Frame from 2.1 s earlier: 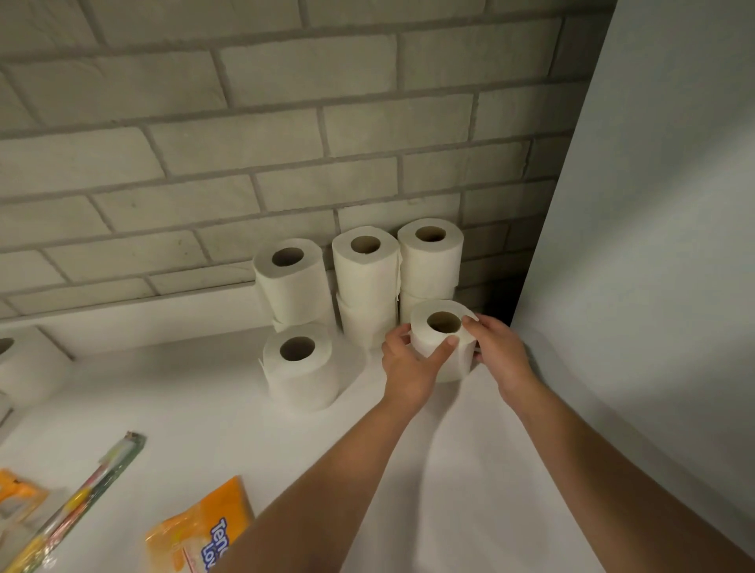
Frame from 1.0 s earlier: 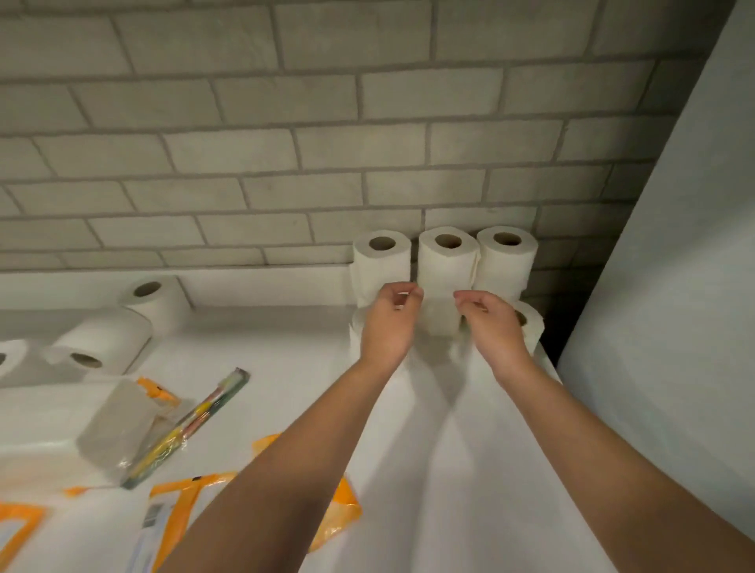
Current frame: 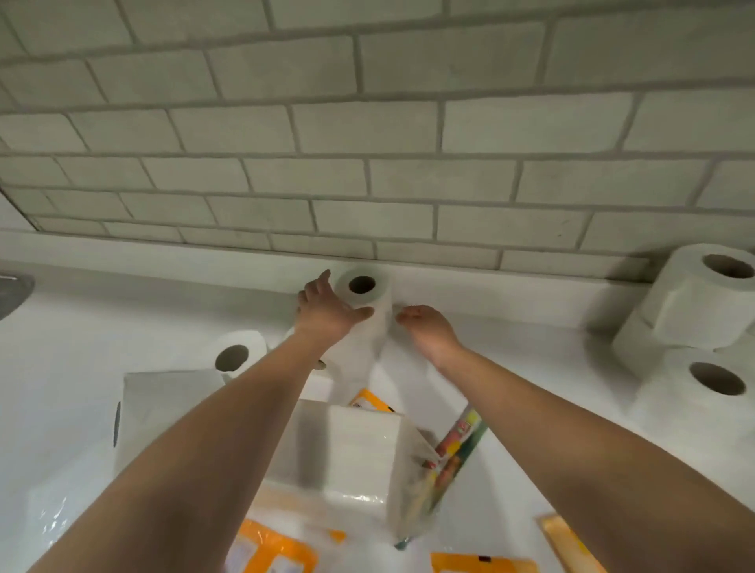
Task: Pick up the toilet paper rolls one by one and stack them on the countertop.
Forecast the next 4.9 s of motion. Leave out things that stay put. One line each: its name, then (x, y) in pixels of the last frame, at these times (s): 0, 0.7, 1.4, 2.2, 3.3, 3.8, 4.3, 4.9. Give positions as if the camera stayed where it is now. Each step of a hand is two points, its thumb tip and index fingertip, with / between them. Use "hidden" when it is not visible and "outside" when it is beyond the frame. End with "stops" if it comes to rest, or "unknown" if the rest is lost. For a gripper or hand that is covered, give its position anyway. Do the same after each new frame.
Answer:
white toilet paper roll: (694, 399) (694, 399) (694, 399) (694, 399) (694, 399) (694, 399) (726, 398) (698, 394)
white toilet paper roll: (365, 301) (395, 293) (673, 449) outside outside stops
left hand: (371, 309)/(322, 272) (414, 305)/(373, 269) (726, 499)/(642, 400) outside outside outside/(674, 425) outside/(677, 388) (746, 440)/(639, 386)
right hand: (399, 315)/(394, 323) (416, 282)/(415, 283) outside outside outside outside outside outside

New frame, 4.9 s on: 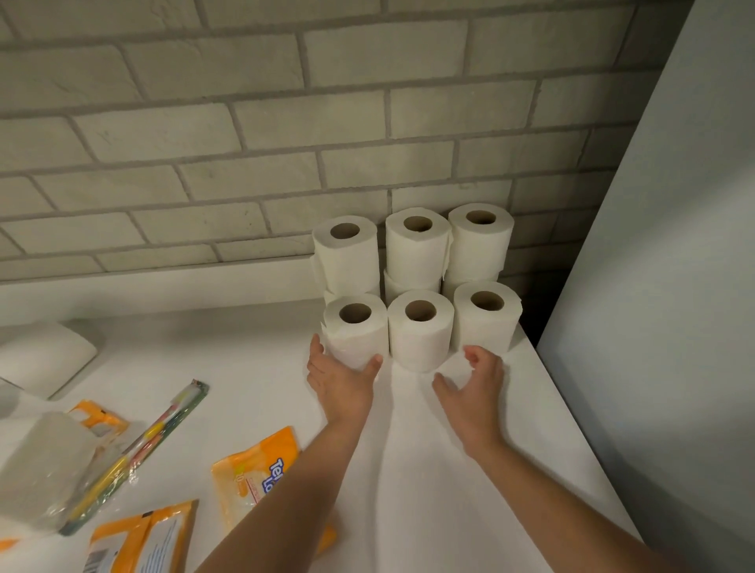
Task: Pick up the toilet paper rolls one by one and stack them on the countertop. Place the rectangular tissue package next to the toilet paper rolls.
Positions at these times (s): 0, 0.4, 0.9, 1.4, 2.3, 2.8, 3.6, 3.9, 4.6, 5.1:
rectangular white tissue package: (41, 473) (41, 473) (41, 473) (41, 473) (41, 473) (41, 473) (41, 473) (41, 473) (28, 460) (94, 422)
left hand: (381, 356)/(315, 336) (381, 350)/(326, 330) (318, 284)/(336, 291) (353, 280)/(344, 276) (338, 292)/(341, 289) (351, 298)/(352, 299) (188, 387)/(188, 370) outside outside outside
right hand: (436, 377)/(465, 348) (404, 358)/(448, 333) (407, 355)/(448, 330) (411, 351)/(446, 330) (482, 333)/(511, 336) (483, 323)/(504, 319) (233, 402)/(242, 379) (56, 489)/(74, 456) (26, 446)/(117, 403) (65, 422)/(122, 387)

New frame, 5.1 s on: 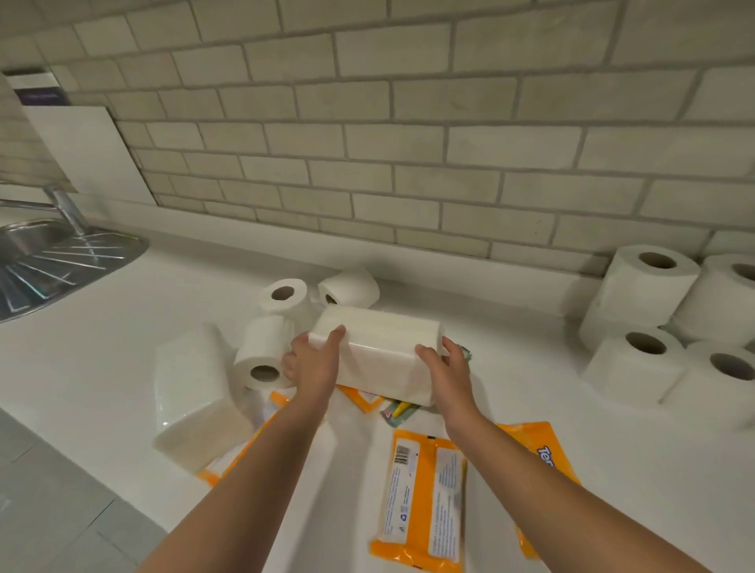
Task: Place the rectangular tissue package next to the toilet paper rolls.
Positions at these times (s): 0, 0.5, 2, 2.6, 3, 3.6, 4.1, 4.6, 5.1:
white toilet paper roll: (349, 291) (349, 291) (349, 291) (349, 291) (349, 291) (357, 291) (438, 290) (613, 322) (692, 316)
rectangular white tissue package: (377, 352) (452, 322) (508, 303) stops
left hand: (338, 326)/(303, 332) (424, 330)/(401, 311) (477, 281)/(457, 282) (467, 284)/(458, 302) (404, 298)/(398, 285) (357, 311)/(343, 279) (427, 284)/(437, 297) (581, 304)/(583, 315) (688, 331)/(668, 303)
right hand: (417, 345)/(435, 334) (507, 306)/(520, 317) (556, 308)/(563, 320) (546, 324)/(565, 330) (474, 326)/(474, 327) (390, 320)/(387, 320) (438, 281)/(423, 289) (599, 325)/(610, 315) (672, 334)/(706, 303)

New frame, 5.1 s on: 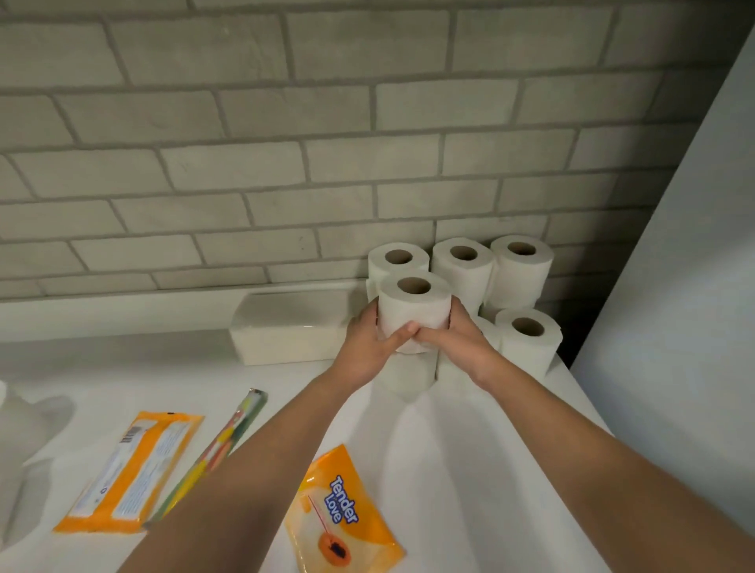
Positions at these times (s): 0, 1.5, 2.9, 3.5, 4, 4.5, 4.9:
white toilet paper roll: outside outside outside (83, 421) (310, 379) (483, 359) (498, 316)
left hand: (419, 321)/(405, 298) (407, 321)/(394, 298) outside (83, 416)/(114, 411) (319, 380)/(298, 350) (495, 382)/(459, 326) (426, 341)/(384, 329)
right hand: (408, 328)/(425, 293) (422, 321)/(426, 288) (60, 477)/(67, 460) (107, 410)/(106, 422) (332, 392)/(327, 360) (477, 351)/(483, 322) (485, 308)/(515, 277)

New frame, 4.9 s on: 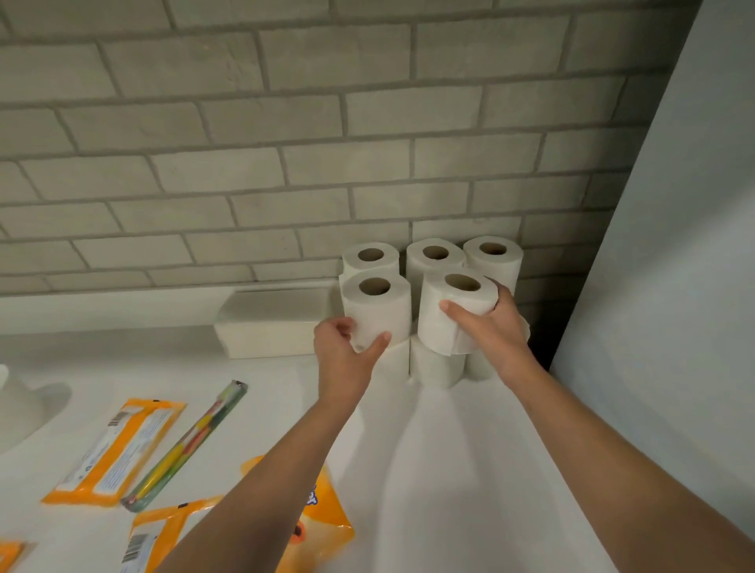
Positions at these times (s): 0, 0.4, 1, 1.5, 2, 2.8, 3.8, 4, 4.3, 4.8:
white toilet paper roll: (15, 408) (15, 408) (15, 408) (15, 408) (15, 408) outside (20, 395) (35, 385) (139, 367) (348, 346)
left hand: (390, 335)/(352, 322) (410, 335)/(349, 301) (397, 334)/(348, 304) (398, 336)/(358, 309) (316, 338)/(285, 325) (14, 418)/outside outside (14, 382)/outside (112, 366)/(112, 339) (347, 345)/(325, 312)
right hand: (442, 302)/(476, 274) (426, 308)/(456, 274) (419, 317)/(457, 278) (427, 323)/(458, 292) (403, 344)/(413, 323) (83, 392)/(107, 373) (20, 356)/outside (33, 391)/(37, 356) (104, 393)/(151, 334) (326, 378)/(370, 319)

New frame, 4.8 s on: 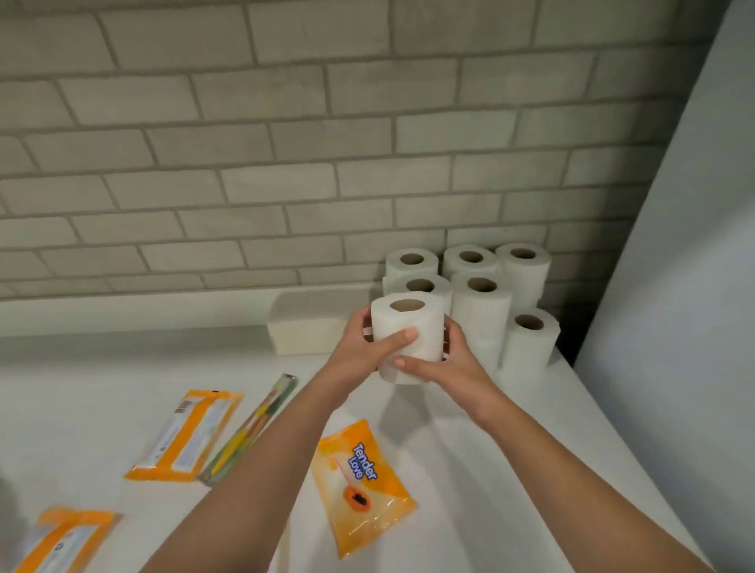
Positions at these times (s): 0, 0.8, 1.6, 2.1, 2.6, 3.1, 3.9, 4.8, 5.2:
white toilet paper roll: (408, 336) (567, 298) (542, 299) (545, 297) (552, 301) hidden hidden hidden hidden
rectangular white tissue package: outside outside outside outside outside outside (5, 503) (243, 356) (307, 294)
left hand: (418, 330)/(386, 305) (521, 298)/(506, 270) (501, 318)/(503, 269) (500, 312)/(501, 271) (394, 347)/(391, 319) (72, 469)/(68, 437) outside (124, 320)/(111, 318) (207, 272)/(223, 293)
right hand: (397, 360)/(428, 311) (543, 315)/(582, 286) (511, 317)/(556, 291) (525, 318)/(566, 294) (423, 361)/(422, 344) (155, 463)/(161, 438) outside (189, 343)/(198, 344) (307, 245)/(315, 263)

